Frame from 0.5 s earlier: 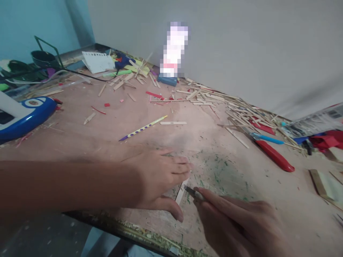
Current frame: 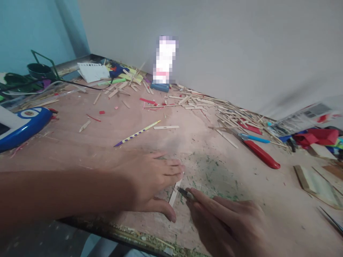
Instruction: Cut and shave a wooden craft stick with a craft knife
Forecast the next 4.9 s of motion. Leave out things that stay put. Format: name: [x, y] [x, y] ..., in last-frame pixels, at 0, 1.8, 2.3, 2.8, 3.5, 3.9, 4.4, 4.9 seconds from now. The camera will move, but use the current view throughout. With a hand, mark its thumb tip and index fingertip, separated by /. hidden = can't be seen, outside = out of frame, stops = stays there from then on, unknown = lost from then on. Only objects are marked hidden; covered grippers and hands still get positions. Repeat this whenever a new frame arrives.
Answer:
wooden craft stick: [175, 192] [183, 188] [181, 184] [180, 183] [179, 183] [179, 179] [177, 173] [175, 172]
craft knife: [192, 197] [204, 194] [197, 191] [195, 191] [192, 191] [193, 189] [189, 187] [182, 184]
left hand: [180, 215]/[183, 177] [167, 175]/[169, 184] [161, 174]/[171, 184] [161, 173]/[171, 185] [156, 177]/[168, 187] [157, 200]/[165, 199] [153, 198]/[165, 198] [166, 191]/[168, 202]
right hand: [200, 205]/[188, 195] [212, 200]/[195, 188] [203, 197]/[188, 185] [200, 197]/[187, 185] [198, 201]/[189, 185] [201, 197]/[189, 181] [195, 199]/[187, 183] [187, 196]/[182, 178]

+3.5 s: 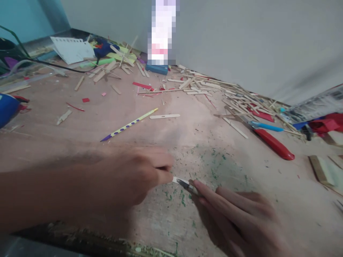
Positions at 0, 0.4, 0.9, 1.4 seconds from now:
wooden craft stick: [180, 182] [179, 177] [178, 170] [176, 169]
craft knife: [196, 191] [197, 189] [192, 186] [183, 183]
left hand: [153, 176]/[167, 186] [155, 202]/[163, 201] [150, 199]/[163, 200] [164, 194]/[167, 205]
right hand: [203, 202]/[192, 184] [207, 197]/[192, 180] [199, 199]/[189, 182] [190, 196]/[183, 177]

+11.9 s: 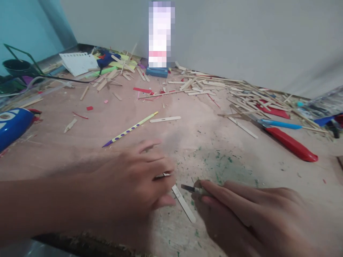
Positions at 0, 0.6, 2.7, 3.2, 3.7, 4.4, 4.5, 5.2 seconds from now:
wooden craft stick: [181, 200] [182, 183] [185, 191] [187, 192] [186, 190] [178, 188] stops
left hand: [175, 200]/[173, 182] [168, 194]/[166, 200] [161, 179]/[167, 193] [157, 179]/[168, 192] [157, 189]/[163, 198] [161, 178]/[155, 188] [159, 177]/[155, 190] [162, 179]/[160, 191]

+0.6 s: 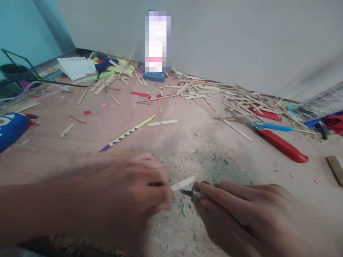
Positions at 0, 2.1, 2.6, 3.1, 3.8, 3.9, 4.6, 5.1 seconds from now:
wooden craft stick: [179, 186] [182, 194] [185, 195] [183, 193] [176, 191] stops
left hand: [166, 197]/[163, 204] [159, 182]/[165, 196] [154, 182]/[166, 195] [154, 193]/[160, 202] [159, 182]/[153, 191] [156, 181]/[153, 194] [160, 182]/[158, 194] [160, 182]/[158, 194]

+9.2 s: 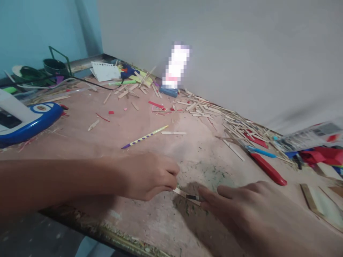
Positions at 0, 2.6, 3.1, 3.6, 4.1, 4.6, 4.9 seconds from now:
wooden craft stick: [185, 195] [189, 191] [188, 191] [188, 192] [186, 183] [187, 193] [191, 197]
craft knife: [201, 199] hidden [206, 199] [208, 198] [216, 178] [214, 197] [211, 205]
left hand: [172, 185]/[168, 194] [167, 186]/[172, 193] [167, 187]/[173, 192] [162, 187]/[174, 193] [179, 208]/[176, 212] [166, 178]/[185, 180] [172, 182]/[177, 190]

